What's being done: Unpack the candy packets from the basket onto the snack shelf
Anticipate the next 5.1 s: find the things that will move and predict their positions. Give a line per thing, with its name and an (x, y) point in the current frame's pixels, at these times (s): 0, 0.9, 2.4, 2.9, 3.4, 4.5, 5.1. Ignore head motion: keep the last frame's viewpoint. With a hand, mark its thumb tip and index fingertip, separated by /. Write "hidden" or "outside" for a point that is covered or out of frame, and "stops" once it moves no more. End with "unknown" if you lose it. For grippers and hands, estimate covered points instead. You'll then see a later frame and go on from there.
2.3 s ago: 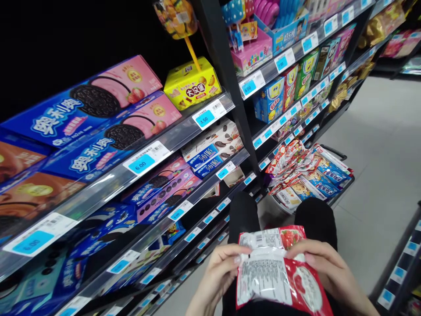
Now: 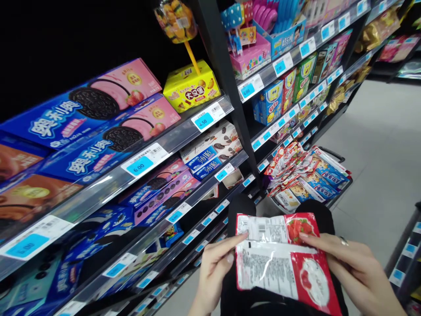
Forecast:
red and white strawberry QQ candy packet: (283, 260) (278, 248) (287, 266) (288, 269) (284, 256) (279, 244) (279, 252)
left hand: (234, 249)/(246, 237) (253, 245)/(250, 236) unknown
right hand: (322, 254)/(302, 238) (302, 241)/(304, 225) (332, 272)/(327, 275) (330, 271)/(321, 270) (312, 242)/(311, 222) (302, 245)/(308, 259) (304, 255)/(301, 240)

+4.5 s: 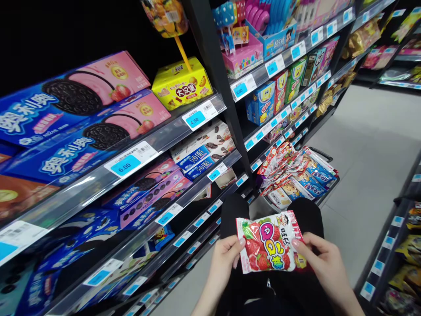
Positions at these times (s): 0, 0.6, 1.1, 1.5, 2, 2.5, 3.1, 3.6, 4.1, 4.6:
red and white strawberry QQ candy packet: (271, 243) (271, 250) (268, 248) (274, 254) (270, 247) (269, 245) (267, 223) (267, 232) (268, 239) (269, 243)
left hand: (246, 239)/(245, 258) (245, 247)/(240, 243) (243, 246)/(241, 248) (235, 264)/(246, 264) (245, 243)/(245, 234) (242, 239)/(245, 237) (244, 219)/(247, 222) (252, 233)/(248, 216) (253, 243)/(248, 224) (255, 242)/(245, 219)
right hand: (293, 243)/(298, 257) (295, 252)/(292, 239) (292, 247)/(289, 240) (310, 259)/(297, 255) (295, 252)/(308, 230) (288, 247)/(280, 237) (278, 223)/(273, 219) (294, 212)/(281, 198) (281, 222)/(283, 231) (282, 223)/(289, 235)

